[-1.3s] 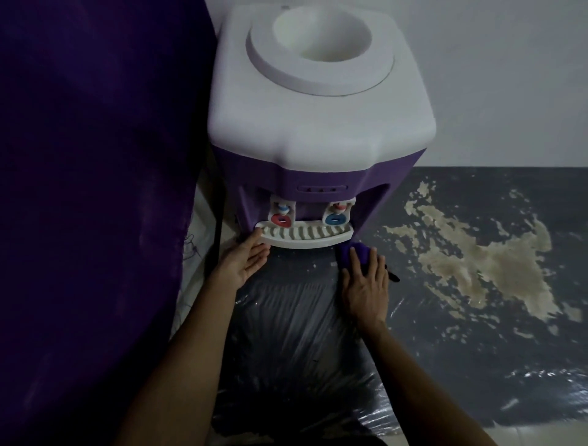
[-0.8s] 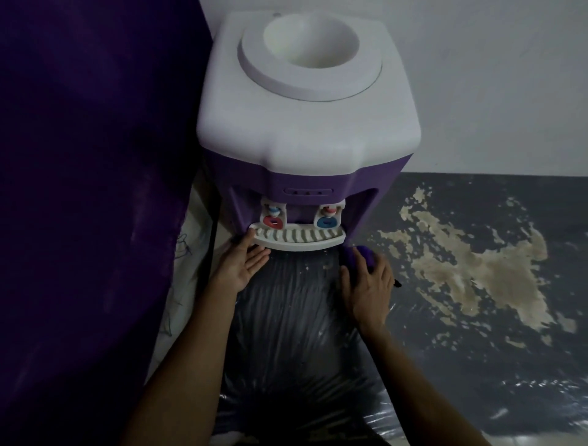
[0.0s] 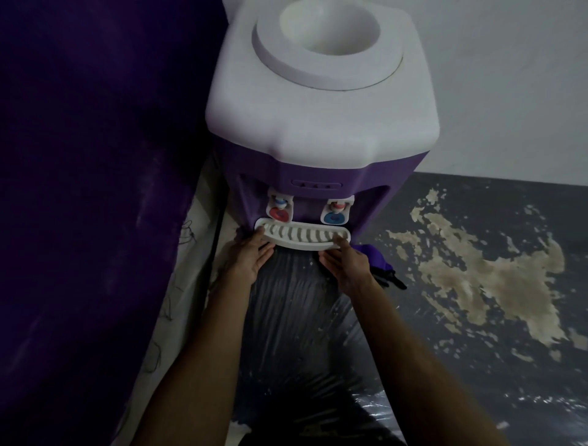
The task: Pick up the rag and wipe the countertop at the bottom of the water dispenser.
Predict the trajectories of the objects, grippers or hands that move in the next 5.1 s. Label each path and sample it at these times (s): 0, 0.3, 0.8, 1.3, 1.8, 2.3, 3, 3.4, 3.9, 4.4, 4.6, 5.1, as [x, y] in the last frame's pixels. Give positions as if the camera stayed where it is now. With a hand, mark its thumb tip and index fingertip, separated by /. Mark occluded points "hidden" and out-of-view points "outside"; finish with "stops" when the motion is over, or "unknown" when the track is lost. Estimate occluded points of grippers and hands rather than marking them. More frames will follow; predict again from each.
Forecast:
purple rag with black edging: [374, 261] [374, 261] [374, 261] [374, 261] [374, 261] [369, 260] [387, 271] [418, 260] [449, 248] [469, 246] [461, 242] [423, 219]
left hand: [266, 229]/[268, 234] [266, 229]/[269, 234] [266, 228]/[268, 231] [266, 229]/[267, 232] [265, 235]/[265, 237] [315, 261]/[315, 264] [374, 267]/[370, 263] [407, 239]/[421, 234] [445, 215]/[453, 218] [471, 222]/[457, 237] [456, 215]/[449, 219] [408, 215]/[390, 210]
right hand: [333, 236]/[326, 244] [333, 235]/[328, 240] [333, 235]/[328, 241] [331, 235]/[327, 242] [337, 241]/[334, 249] [362, 265]/[377, 244] [388, 260]/[397, 264] [434, 243]/[419, 236] [464, 230]/[440, 234] [474, 211]/[464, 217] [471, 218]/[461, 219] [433, 196]/[429, 188]

